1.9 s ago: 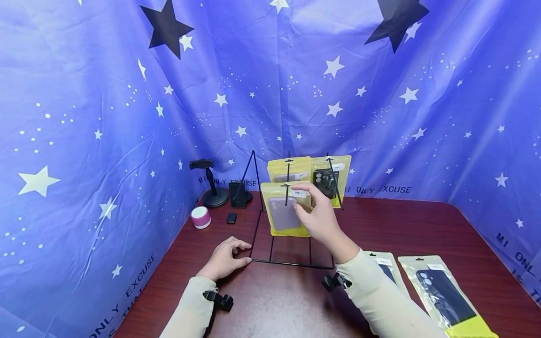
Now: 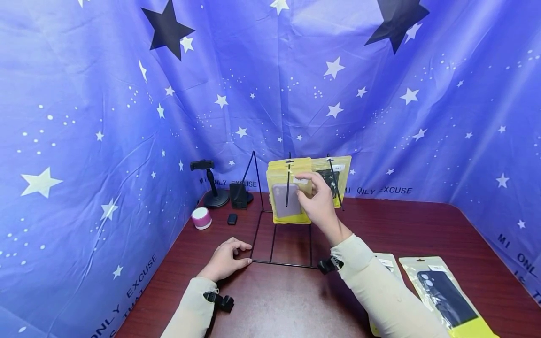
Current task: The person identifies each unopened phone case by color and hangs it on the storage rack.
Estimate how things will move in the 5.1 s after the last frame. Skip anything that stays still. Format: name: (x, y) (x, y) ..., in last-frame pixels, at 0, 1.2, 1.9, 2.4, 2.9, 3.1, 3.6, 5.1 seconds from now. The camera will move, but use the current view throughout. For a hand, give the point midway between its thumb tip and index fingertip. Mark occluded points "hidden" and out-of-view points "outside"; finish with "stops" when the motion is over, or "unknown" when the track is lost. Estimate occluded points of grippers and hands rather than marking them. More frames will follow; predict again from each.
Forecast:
right hand: (301, 184) (334, 204) (378, 224) (411, 230) (438, 238) (443, 242) (442, 251) (444, 261)

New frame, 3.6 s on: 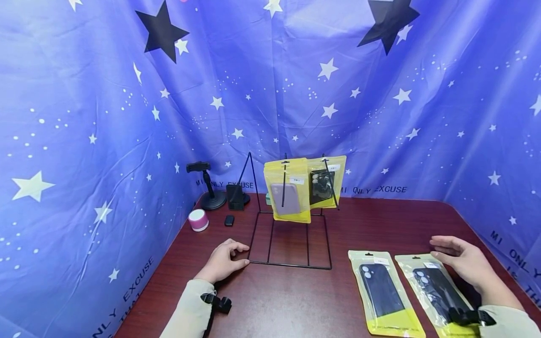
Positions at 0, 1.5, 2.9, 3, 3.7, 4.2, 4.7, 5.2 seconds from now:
black phone case in yellow pouch: (440, 296) (440, 296) (440, 295) (439, 295) (442, 294) (441, 290) (435, 266) (421, 226)
right hand: (437, 248) (439, 259) (437, 254) (438, 254) (439, 250) (442, 248) (449, 226) (449, 207)

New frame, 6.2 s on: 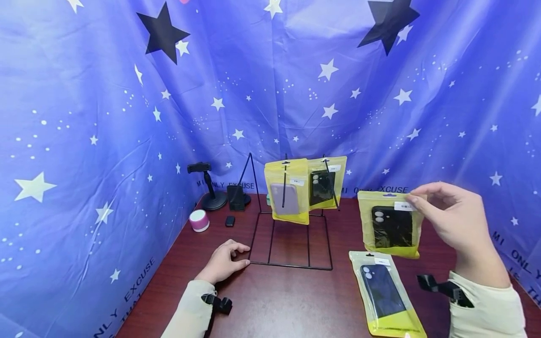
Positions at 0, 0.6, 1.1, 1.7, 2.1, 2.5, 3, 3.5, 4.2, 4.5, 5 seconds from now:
black phone case in yellow pouch: (391, 225) (385, 232) (363, 236) (343, 236) (336, 236) (338, 237) (337, 233) (332, 222) (330, 210) (328, 204) (325, 194)
right hand: (418, 197) (411, 202) (388, 209) (369, 209) (360, 209) (360, 211) (359, 206) (354, 197) (352, 184) (349, 179) (347, 171)

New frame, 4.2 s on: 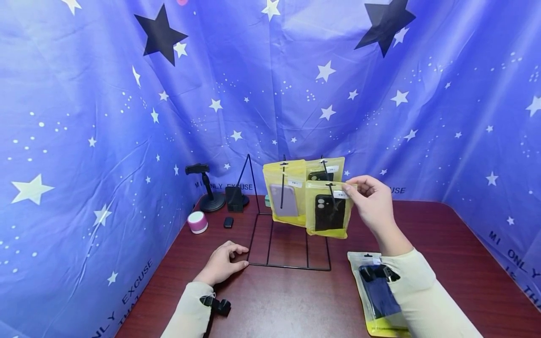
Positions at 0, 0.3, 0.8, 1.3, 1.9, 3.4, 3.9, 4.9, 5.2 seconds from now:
black phone case in yellow pouch: (328, 210) (326, 205) (323, 195) (321, 190) stops
right hand: (349, 184) (347, 180) (345, 172) (343, 167) (344, 166) (375, 191) (385, 222) (392, 244) (391, 247)

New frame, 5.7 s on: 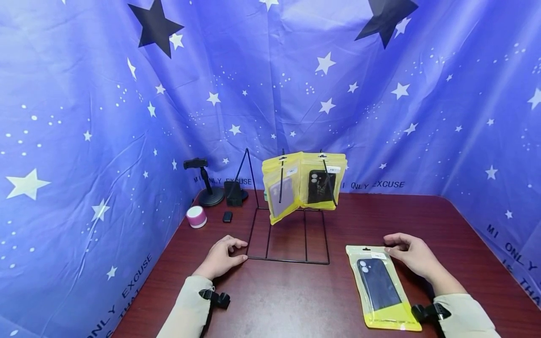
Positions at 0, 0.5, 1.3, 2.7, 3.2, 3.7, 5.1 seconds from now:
black phone case in yellow pouch: (380, 285) (380, 285) (379, 286) (378, 276) (380, 267) (382, 249) (375, 229)
right hand: (389, 246) (388, 249) (388, 253) (391, 246) (396, 234) (396, 219) (401, 202)

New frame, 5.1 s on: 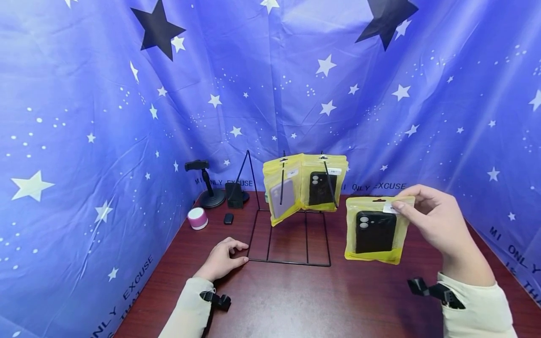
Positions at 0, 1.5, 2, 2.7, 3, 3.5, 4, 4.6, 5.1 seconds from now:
black phone case in yellow pouch: (376, 231) (345, 243) (336, 238) (333, 231) (331, 224) (327, 210) (324, 198) (321, 194) (323, 194)
right hand: (402, 204) (368, 217) (360, 213) (356, 204) (353, 198) (347, 185) (344, 174) stops

